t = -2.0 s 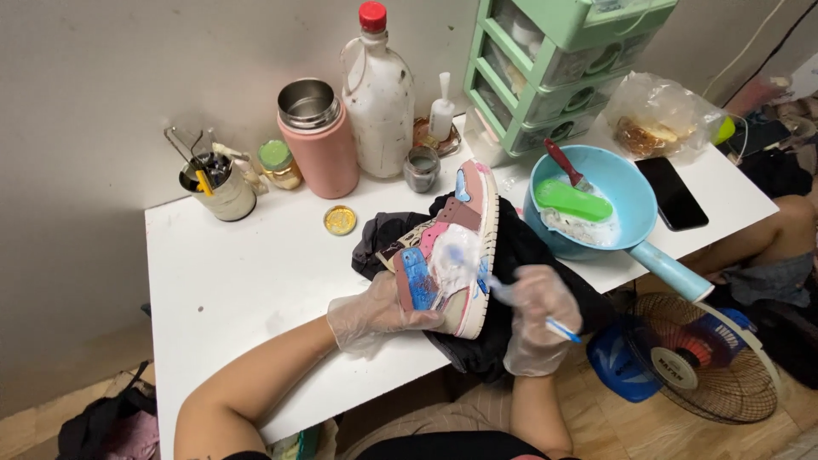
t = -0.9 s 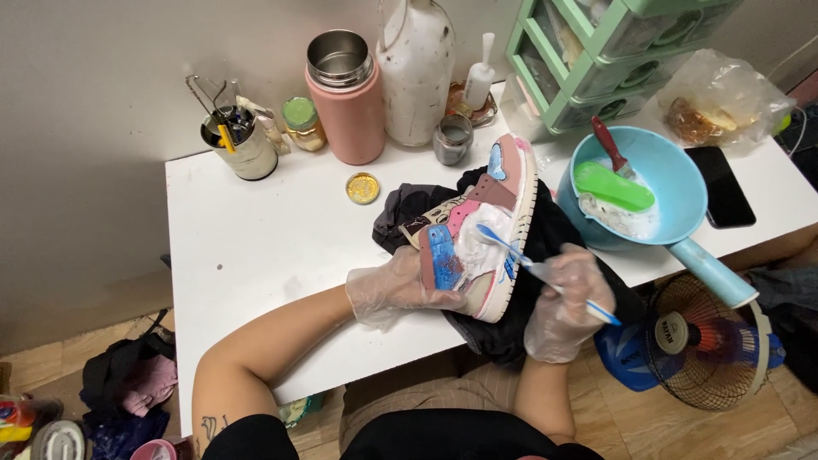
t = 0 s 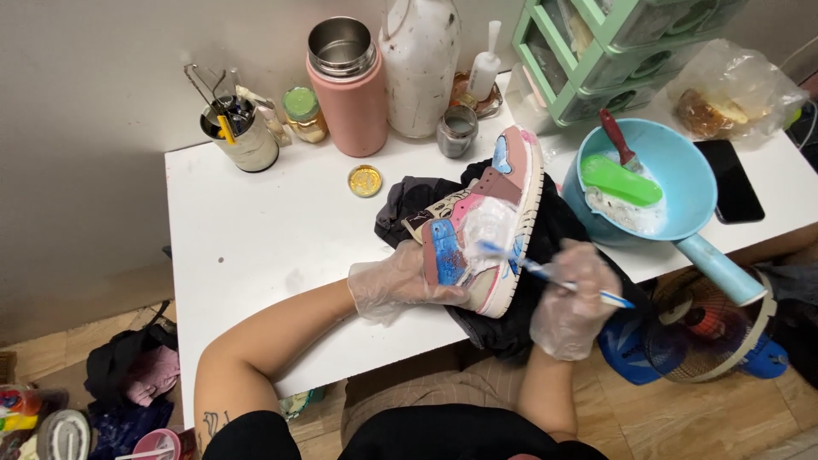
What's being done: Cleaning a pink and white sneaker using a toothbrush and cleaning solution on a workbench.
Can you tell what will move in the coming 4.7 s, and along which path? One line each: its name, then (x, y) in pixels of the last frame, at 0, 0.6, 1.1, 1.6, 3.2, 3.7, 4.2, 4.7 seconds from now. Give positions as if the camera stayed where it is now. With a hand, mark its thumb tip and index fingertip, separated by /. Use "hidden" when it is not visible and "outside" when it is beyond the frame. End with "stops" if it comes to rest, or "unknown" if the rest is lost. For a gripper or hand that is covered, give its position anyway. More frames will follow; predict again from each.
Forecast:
blue and white toothbrush: (555, 276) (569, 275) (680, 236) (618, 211) (618, 211) (615, 178) (687, 161) (741, 156)
left hand: (462, 299)/(458, 250) (463, 298)/(459, 248) (463, 293)/(460, 242) (461, 291)/(454, 250) (442, 241)/(472, 253) (478, 306)/(475, 242) (470, 303)/(467, 251) (449, 249)/(464, 258)
right hand: (589, 267)/(556, 282) (600, 268)/(573, 290) (685, 227)/(690, 232) (582, 294)/(616, 293) (612, 253)/(676, 225) (564, 218)/(592, 195) (646, 161)/(647, 159) (724, 139)/(726, 150)

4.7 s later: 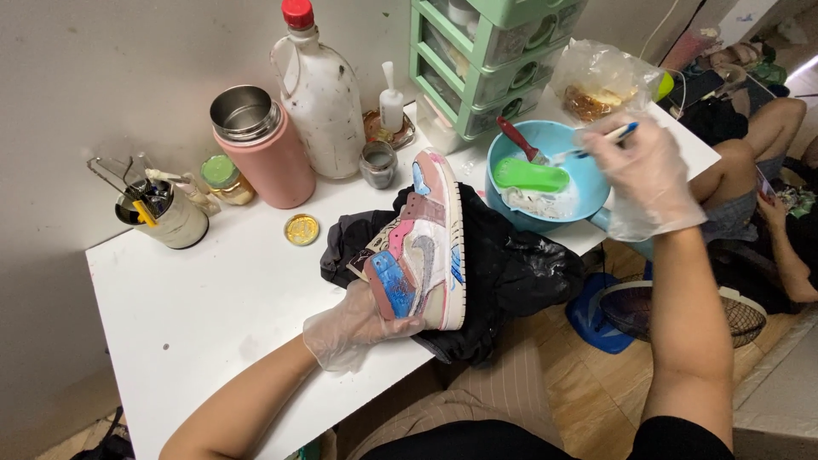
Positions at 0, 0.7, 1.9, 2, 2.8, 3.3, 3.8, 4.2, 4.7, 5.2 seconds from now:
blue and white toothbrush: (593, 146) (533, 136) (478, 268) (488, 257) (489, 275) (469, 315) (470, 317) (496, 283) (591, 204) (577, 205)
left hand: (391, 281)/(408, 285) (418, 328)/(410, 282) (403, 314)/(409, 285) (387, 277)/(412, 281) (391, 298)/(401, 272) (403, 314)/(412, 286) (374, 271)/(410, 270) (384, 275)/(418, 276) (411, 324)/(401, 285) (417, 322)/(405, 286)
right hand: (578, 134)/(585, 141) (521, 113)/(532, 134) (500, 253)/(489, 262) (509, 247)/(494, 258) (511, 292)/(503, 294) (483, 311)/(472, 317) (480, 329)/(494, 328) (504, 308)/(488, 292) (575, 178)/(587, 188) (574, 169)/(592, 210)

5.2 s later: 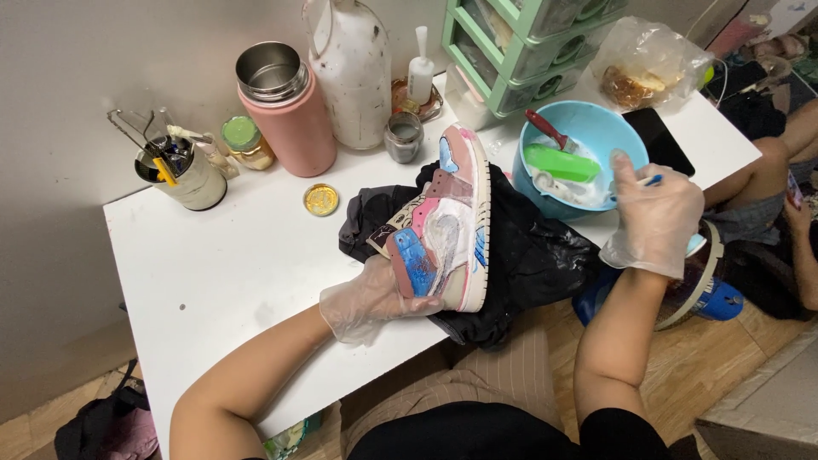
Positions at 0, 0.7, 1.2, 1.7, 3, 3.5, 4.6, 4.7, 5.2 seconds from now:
blue and white toothbrush: (620, 192) (582, 217) (524, 256) (522, 264) (501, 272) (505, 260) (491, 282) (510, 286) (502, 272)
left hand: (439, 299)/(429, 262) (426, 287)/(433, 257) (432, 313)/(431, 266) (434, 307)/(430, 255) (435, 306)/(425, 246) (455, 317)/(434, 242) (456, 308)/(442, 253) (459, 310)/(445, 254) (461, 315)/(447, 263)
right hand: (620, 152)/(633, 198) (630, 197)/(607, 217) (553, 253)/(537, 265) (549, 279)/(515, 275) (536, 258)/(500, 266) (539, 242)/(505, 252) (524, 296)/(507, 287) (533, 306)/(523, 295) (521, 298)/(507, 286)

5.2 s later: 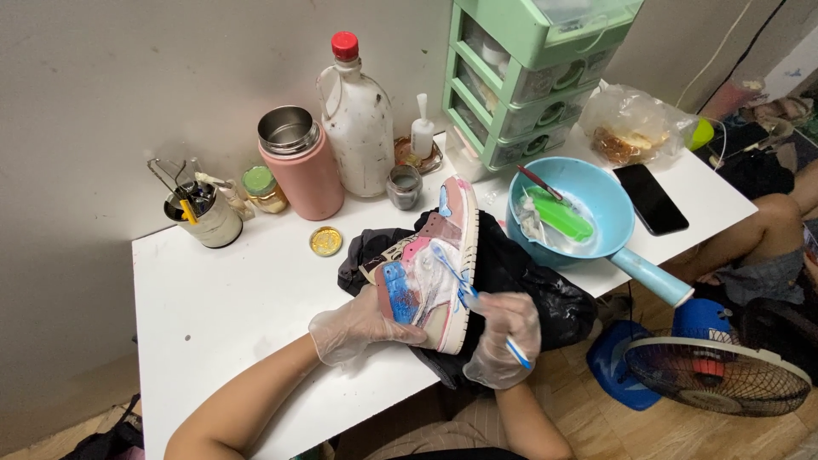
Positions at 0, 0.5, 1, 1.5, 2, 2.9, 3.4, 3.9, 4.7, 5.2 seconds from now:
blue and white toothbrush: (481, 305) (486, 310) (470, 313) (503, 317) (494, 322) (501, 317) (493, 311) (500, 302) (510, 307) (506, 320)
left hand: (441, 345)/(432, 297) (442, 347)/(432, 293) (423, 335)/(426, 276) (425, 337)/(427, 278) (423, 335)/(426, 280) (424, 334)/(421, 275) (424, 333)/(425, 283) (424, 333)/(422, 281) (422, 335)/(423, 272) (424, 334)/(423, 274)
right hand: (498, 331)/(485, 319) (487, 318)/(473, 325) (491, 337)/(484, 323) (530, 315)/(500, 321) (516, 324)/(490, 324) (523, 309)/(495, 323) (524, 306)/(493, 316) (520, 301)/(501, 302) (530, 302)/(506, 306) (528, 325)/(503, 317)

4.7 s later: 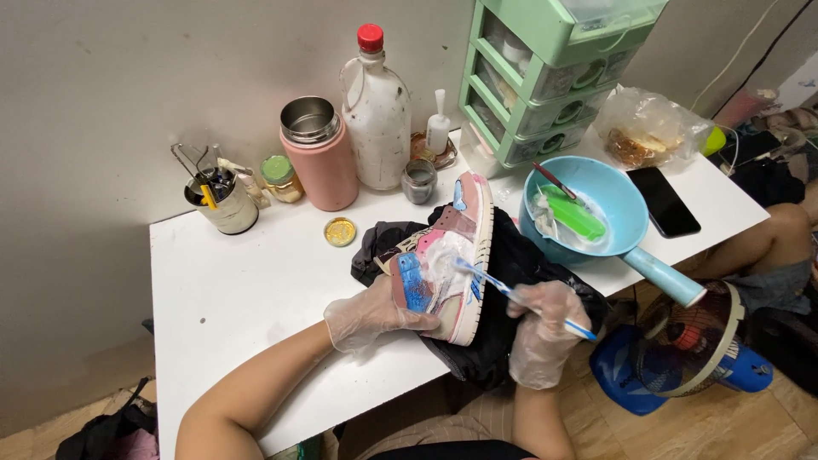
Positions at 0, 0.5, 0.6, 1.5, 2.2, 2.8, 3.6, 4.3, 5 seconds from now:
blue and white toothbrush: (525, 300) (520, 313) (522, 302) (524, 296) (507, 313) (519, 309) (512, 306) (529, 307) (516, 303)
right hand: (545, 295)/(521, 299) (543, 317)/(517, 310) (543, 308)/(522, 305) (551, 288)/(519, 298) (533, 305)/(517, 310) (541, 293)/(519, 304) (537, 298)/(518, 303) (552, 297)/(531, 302) (538, 293)/(520, 299)

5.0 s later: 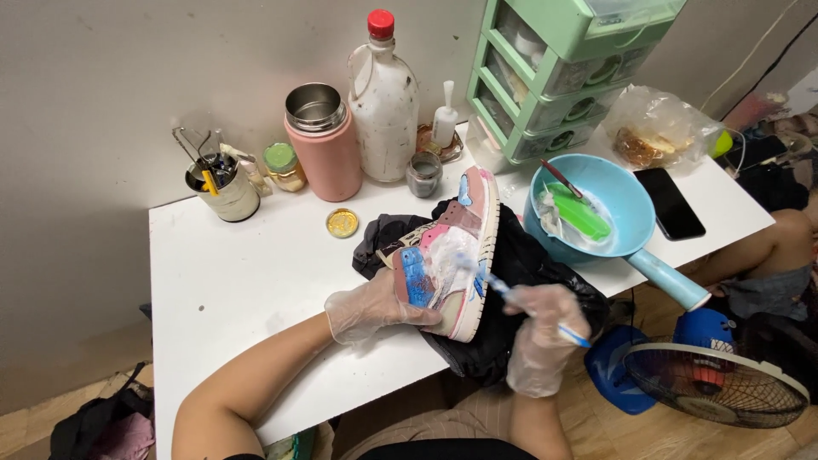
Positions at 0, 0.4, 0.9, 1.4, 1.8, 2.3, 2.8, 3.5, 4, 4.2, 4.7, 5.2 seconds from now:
right hand: (544, 292)/(525, 298) (544, 296)/(519, 306) (544, 304)/(525, 305) (549, 296)/(532, 302) (545, 294)/(520, 303) (559, 297)/(532, 301) (558, 296)/(538, 307) (549, 307)/(531, 302) (556, 302)/(532, 305) (558, 318)/(534, 313) (545, 306)/(523, 308) (557, 300)/(532, 300)

